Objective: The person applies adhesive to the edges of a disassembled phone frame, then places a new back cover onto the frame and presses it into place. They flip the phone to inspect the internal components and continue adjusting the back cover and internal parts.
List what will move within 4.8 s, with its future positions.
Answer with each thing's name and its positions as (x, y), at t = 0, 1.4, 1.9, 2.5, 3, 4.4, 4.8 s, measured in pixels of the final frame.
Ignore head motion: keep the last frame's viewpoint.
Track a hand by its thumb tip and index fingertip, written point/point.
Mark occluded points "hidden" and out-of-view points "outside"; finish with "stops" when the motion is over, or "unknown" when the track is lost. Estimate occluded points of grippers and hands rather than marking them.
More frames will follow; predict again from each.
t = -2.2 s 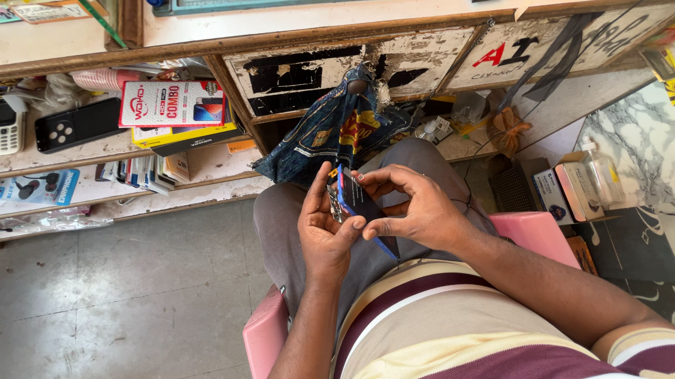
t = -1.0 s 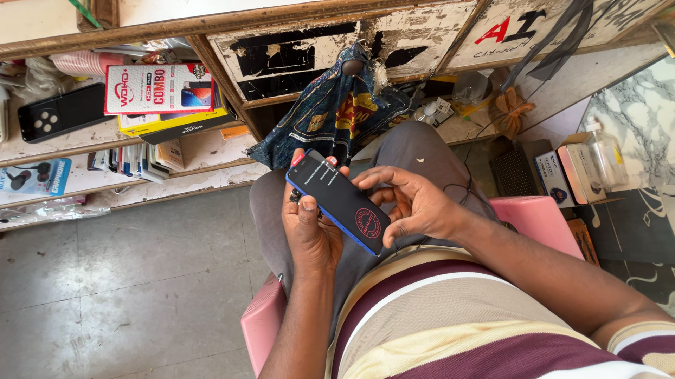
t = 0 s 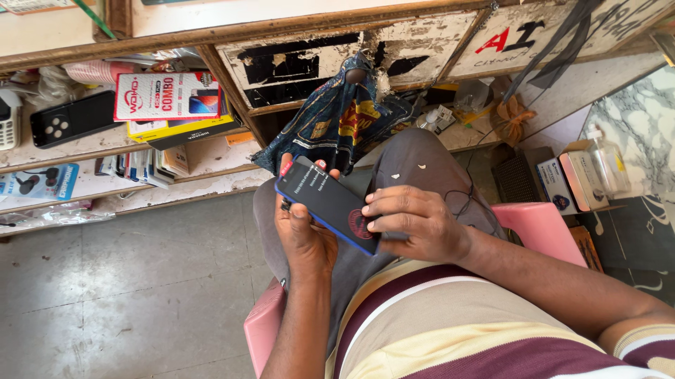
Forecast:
blue phone frame with screen: (329, 205) (371, 215) (363, 214) (354, 211) (340, 206) (356, 175) (382, 162)
phone motherboard: hidden (340, 215) hidden hidden hidden (335, 168) (358, 145)
left hand: (299, 211)/(291, 157) (371, 249)/(345, 172) (349, 236)/(323, 162) (330, 229)/(313, 158) (311, 211)/(298, 159) (362, 160)/(306, 140) (397, 138)/(323, 122)
right hand: (371, 256)/(371, 226) (379, 277)/(369, 180) (387, 286)/(365, 177) (385, 297)/(356, 204) (381, 243)/(364, 222) (382, 213)/(365, 171) (403, 190)/(383, 152)

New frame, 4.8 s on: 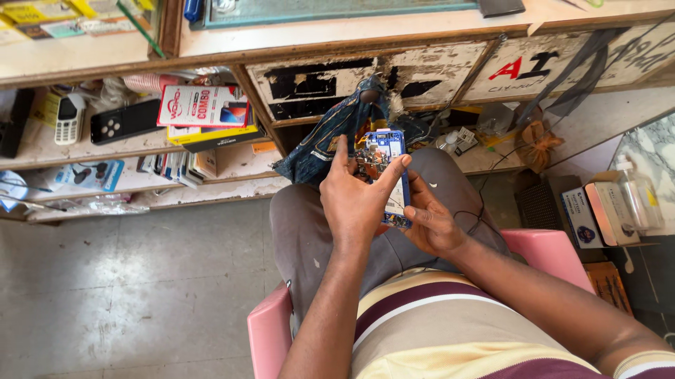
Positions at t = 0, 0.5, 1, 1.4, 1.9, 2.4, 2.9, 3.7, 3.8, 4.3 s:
phone motherboard: (369, 161) (378, 168) (384, 170) (389, 171) (392, 172) (384, 169) stops
left hand: (405, 158)/(340, 138) (418, 164)/(344, 141) (423, 165)/(352, 143) (421, 170)/(364, 145) (423, 171)/(361, 141) (415, 163)/(373, 156) (418, 163)/(384, 167) (420, 169)/(381, 163) (422, 168)/(384, 158) (424, 169)/(371, 154)

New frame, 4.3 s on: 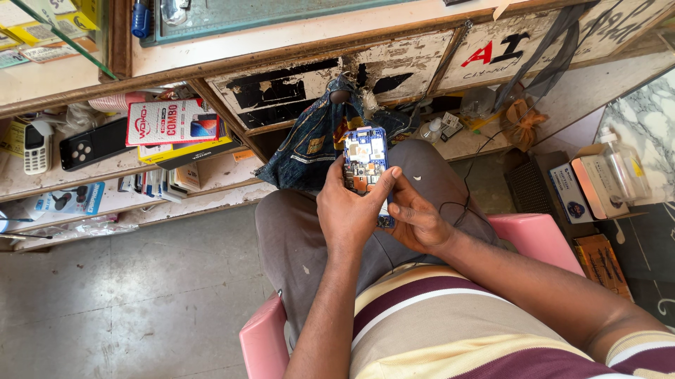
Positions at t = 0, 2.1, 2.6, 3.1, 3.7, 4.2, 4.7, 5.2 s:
blue phone frame with screen: (368, 176) (327, 204) (324, 207) (329, 210) (343, 213) (370, 228) (365, 230) (375, 231)
phone motherboard: (363, 176) (325, 211) (322, 213) (327, 216) (339, 219) (363, 235) (360, 234) (371, 237)
white and red T-7000 glue tube: hidden hidden hidden hidden (452, 153) (397, 166) (416, 192) (435, 206)
left hand: (399, 170)/(346, 158) (349, 210)/(319, 195) (345, 215)/(312, 195) (352, 223)/(303, 185) (361, 228)/(317, 183) (388, 254)/(365, 190) (375, 250)/(347, 201) (383, 254)/(355, 198)

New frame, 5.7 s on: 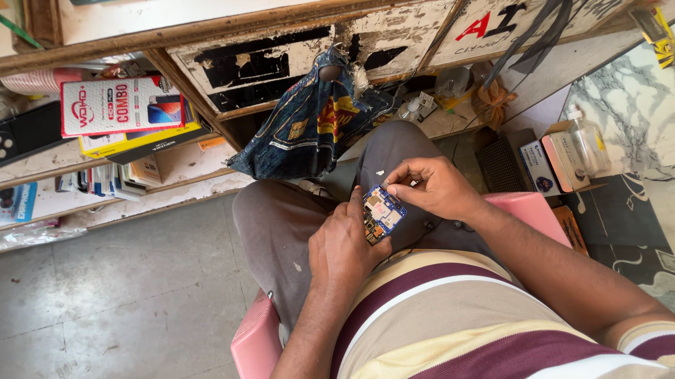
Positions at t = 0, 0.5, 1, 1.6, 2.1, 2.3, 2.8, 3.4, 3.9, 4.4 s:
phone motherboard: (373, 227) (375, 226) (377, 225) (378, 225) (380, 224) (381, 223) stops
left hand: (386, 244)/(352, 188) (389, 242)/(355, 185) (389, 243)/(357, 183) (391, 242)/(359, 182) (394, 242)/(358, 180) (395, 240)/(360, 179) (395, 238)/(358, 178) (397, 235)/(360, 176) stops

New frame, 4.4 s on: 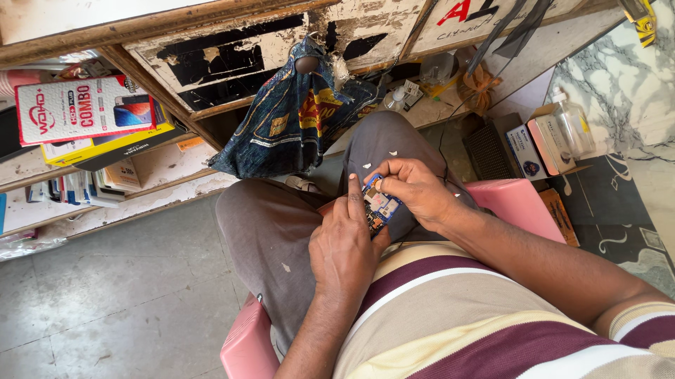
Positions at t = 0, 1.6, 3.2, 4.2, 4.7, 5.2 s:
blue phone frame with screen: (376, 213) (340, 202) (337, 196) (344, 214) (339, 212) (333, 213)
phone motherboard: (372, 220) (335, 211) (332, 205) (344, 214) (339, 212) (334, 214)
left hand: (387, 233)/(349, 174) (357, 222)/(310, 171) (356, 214)/(307, 166) (286, 185)/(341, 174) (281, 191)/(350, 181) (275, 194)/(341, 180)
right hand: (379, 184)/(371, 184) (428, 137)/(409, 142) unknown

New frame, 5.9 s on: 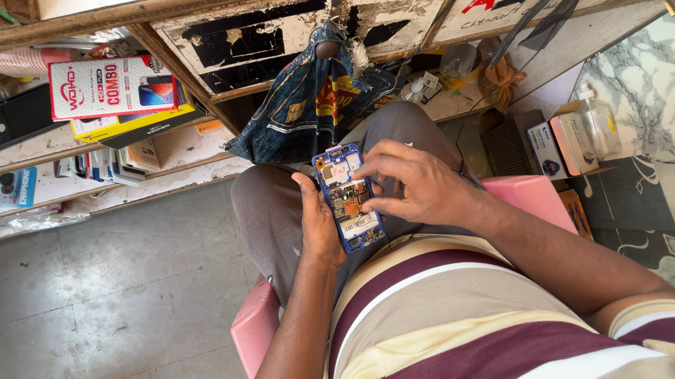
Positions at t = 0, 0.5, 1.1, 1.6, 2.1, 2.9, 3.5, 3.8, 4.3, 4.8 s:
blue phone frame with screen: (349, 198) (351, 198) (350, 198) (345, 195) (334, 191) (329, 191) (356, 198) stops
phone motherboard: (350, 199) (361, 204) (362, 214) (356, 198) (357, 205) (356, 208) (350, 166) (351, 169) stops
left hand: (293, 179)/(356, 171) (298, 177)/(358, 165) (308, 175)/(361, 160) (315, 175)/(353, 159) (322, 179)/(337, 154) (328, 181)/(337, 155) (303, 184)/(367, 170) (305, 185)/(371, 173) stops
right hand: (368, 210)/(357, 178) (365, 219)/(360, 189) (374, 207)/(364, 195) (374, 195)/(364, 180) (373, 193)/(365, 185) (375, 203)/(361, 186) (375, 164)/(365, 150) stops

